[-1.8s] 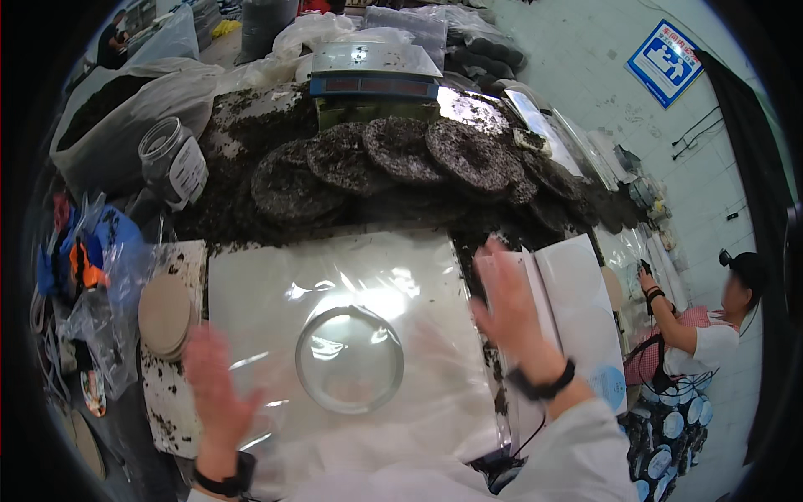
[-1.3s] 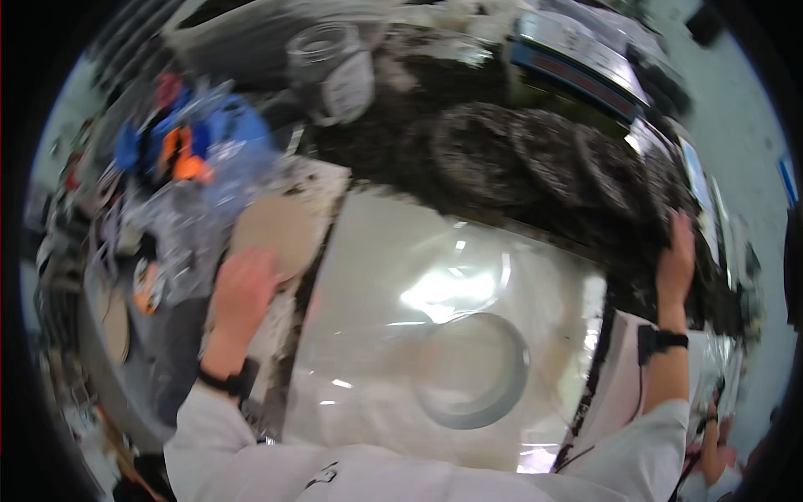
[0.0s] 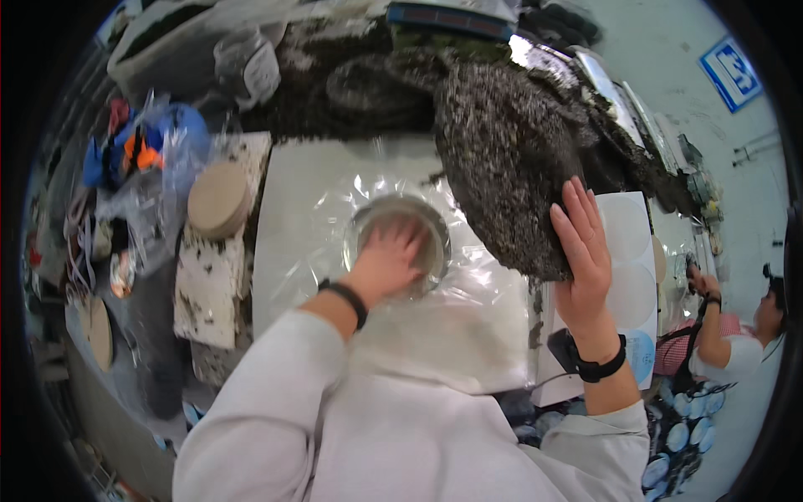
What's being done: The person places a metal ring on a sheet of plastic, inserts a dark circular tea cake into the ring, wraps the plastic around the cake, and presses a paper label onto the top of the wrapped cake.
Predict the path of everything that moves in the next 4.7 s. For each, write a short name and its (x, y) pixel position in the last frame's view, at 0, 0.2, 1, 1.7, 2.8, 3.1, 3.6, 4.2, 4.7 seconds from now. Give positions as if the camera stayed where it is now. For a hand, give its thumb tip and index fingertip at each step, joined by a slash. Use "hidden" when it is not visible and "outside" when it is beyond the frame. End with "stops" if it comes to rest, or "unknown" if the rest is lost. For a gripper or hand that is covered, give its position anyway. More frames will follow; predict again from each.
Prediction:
dark round tea cake: (504, 169) (447, 176) (395, 242) (394, 245) (400, 250) (402, 251) (399, 247) (411, 270) (414, 273)
clear plastic sheet: (399, 257) (392, 263) (398, 257) (398, 257) (398, 257) (398, 257) (398, 257) (398, 274) (402, 264)
left hand: (420, 277)/(420, 236) (419, 267)/(424, 228) (365, 241)/(358, 204) (370, 209)/(387, 190) (356, 246)/(353, 212) (372, 238)/(376, 204) (371, 284)/(383, 264) (232, 312)/(226, 277) (375, 286)/(376, 234)
right hand: (566, 248)/(544, 206) (509, 244)/(488, 214) (391, 270)/(389, 241) (369, 284)/(364, 235) (369, 284)/(362, 241) (372, 281)/(368, 243) (373, 277)/(367, 238) (381, 295)/(377, 255) (387, 304)/(382, 266)

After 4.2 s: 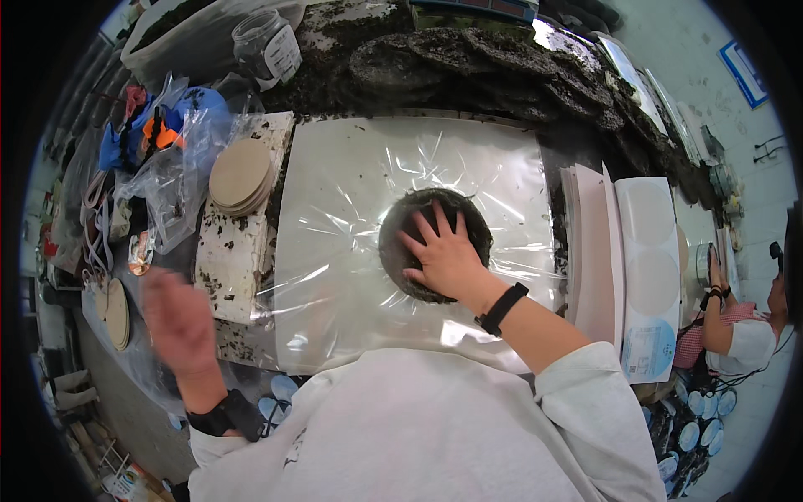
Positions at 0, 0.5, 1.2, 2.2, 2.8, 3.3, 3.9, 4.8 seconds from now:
dark round tea cake: (434, 245) (440, 251) (422, 247) (427, 249) (416, 261) (429, 251) (405, 239) (408, 238)
clear plastic sheet: (420, 248) (424, 238) (442, 238) (443, 242) (418, 252) (427, 253) (407, 238) (411, 236)
left hand: (249, 290)/(243, 254) (397, 260)/(398, 207) (429, 243)/(430, 231) (425, 275)/(442, 223) (443, 269)/(441, 243) (430, 288)/(425, 226) (402, 261)/(399, 222) (405, 256)/(403, 218)
right hand: (402, 271)/(398, 230) (409, 280)/(404, 241) (427, 292)/(433, 277) (439, 331)/(433, 292) (425, 246)/(410, 197) (408, 247)/(405, 235) (607, 327)/(613, 329) (614, 361)/(622, 361)

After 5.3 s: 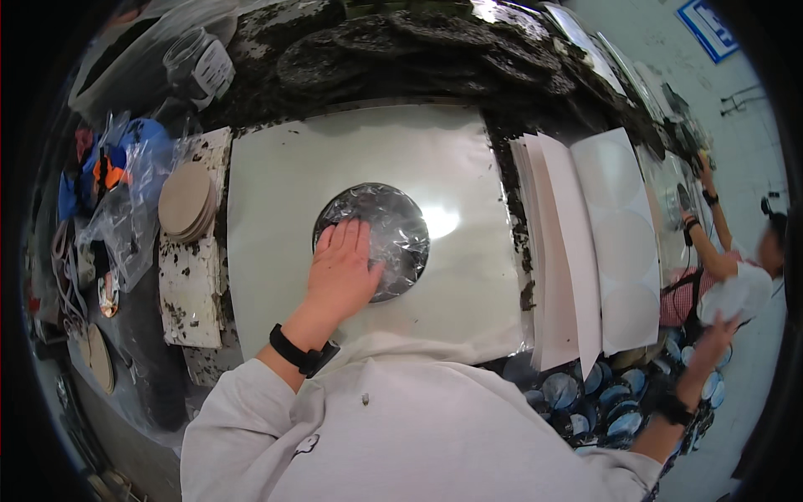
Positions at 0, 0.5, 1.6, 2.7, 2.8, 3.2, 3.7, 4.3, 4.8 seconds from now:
metal ring: (370, 242) (370, 242) (370, 242) (482, 324) (485, 334) (519, 299) (490, 235) (404, 305) (380, 210)
clear plastic sheet: hidden hidden hidden hidden hidden (353, 251) (362, 232) (382, 214) (383, 221)
round blue paper label: (724, 299) (368, 259) (371, 241) (371, 245) (371, 242) hidden hidden hidden hidden
left hand: (379, 260)/(363, 220) (379, 268)/(364, 227) (389, 269)/(381, 232) (324, 209)/(315, 198) (330, 224)/(323, 217) (408, 290)/(402, 273) (362, 320)/(362, 308) (367, 238)/(368, 234) (376, 319)/(373, 272)
right hand: (710, 321)/(722, 308) (397, 304)/(374, 276) (349, 256)/(366, 199) (390, 245)/(385, 199) (430, 253)/(436, 216) (461, 254)/(467, 250) (456, 253)/(464, 256) (422, 353)/(417, 347) (436, 345)/(426, 322)

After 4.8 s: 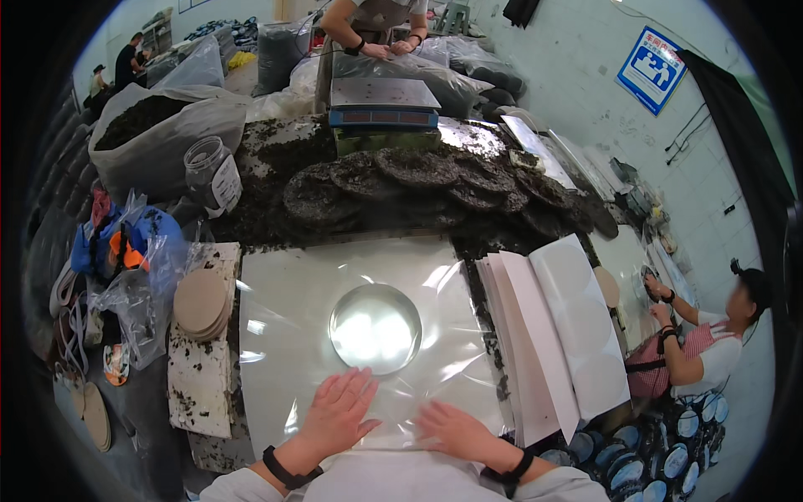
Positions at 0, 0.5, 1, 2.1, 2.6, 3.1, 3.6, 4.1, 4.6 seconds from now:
dark round tea cake: (417, 168) (416, 167) (429, 149) (377, 328) (371, 329) (380, 336) (380, 335) (383, 350) (382, 357)
clear plastic sheet: (373, 339) (368, 345) (368, 345) (368, 345) (368, 345) (368, 345) (368, 345) (371, 351) (402, 353)
left hand: (377, 421)/(373, 383) (228, 346)/(198, 307) (199, 311)/(200, 286) (323, 292)/(333, 282) (343, 324)/(339, 288) (348, 314)/(361, 287) (328, 355)/(331, 336) (302, 422)/(287, 386) (389, 352)/(394, 346)
right hand: (430, 439)/(420, 420) (447, 197)/(425, 165) (486, 189)/(457, 155) (411, 364)/(390, 350) (369, 365)/(357, 319) (363, 370)/(354, 333) (365, 367)/(354, 331) (374, 382)/(359, 350) (388, 382)/(382, 374)

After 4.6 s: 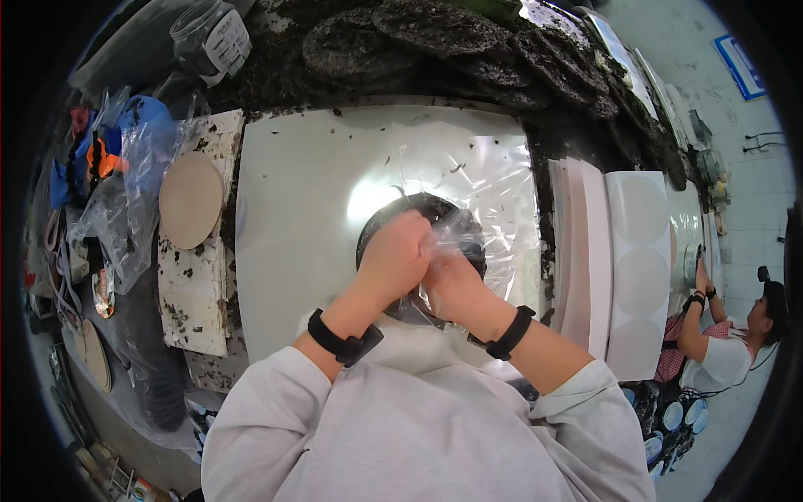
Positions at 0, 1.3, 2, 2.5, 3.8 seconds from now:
dark round tea cake: (420, 259) (417, 255) (417, 260) (413, 255) (392, 261)
clear plastic sheet: (439, 245) (428, 245) (408, 266) (398, 253) (377, 253)
white label backing sheet: (637, 275) (637, 275) (637, 275) (637, 275) (620, 290)
left hand: (430, 255)/(439, 247) (438, 279)/(436, 229) (428, 297)/(436, 254) (415, 281)/(409, 240) (401, 280)/(390, 239)
right hand: (420, 286)/(414, 273) (433, 336)/(429, 298) (411, 267)/(395, 247) (405, 278)/(405, 223) (602, 365)/(608, 365)

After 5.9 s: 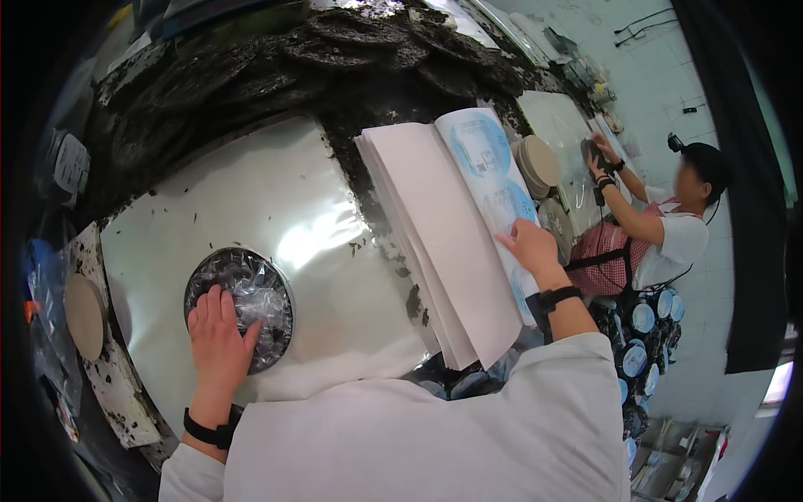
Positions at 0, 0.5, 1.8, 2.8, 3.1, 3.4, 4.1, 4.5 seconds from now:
metal ring: (240, 310) (240, 310) (239, 311) (420, 293) (380, 251) (356, 252) (353, 255) (352, 262)
clear plastic sheet: hidden hidden hidden (209, 314) (226, 304) (229, 312) stops
round blue paper label: (512, 216) (554, 158) (250, 305) hidden hidden hidden hidden hidden
left hand: (253, 324)/(225, 294) (266, 319)/(236, 288) (248, 367)/(199, 304) (267, 402)/(253, 370) (257, 382)/(249, 372) (252, 387)/(247, 382) (249, 378)/(244, 370) (246, 364)/(243, 360)
right hand: (500, 243)/(509, 238) (541, 212)/(535, 188) (240, 352)/(212, 310) (329, 269)/(341, 262) (343, 270)/(352, 257) (354, 303)/(359, 291) (348, 297)/(355, 286) (345, 310)/(341, 294)

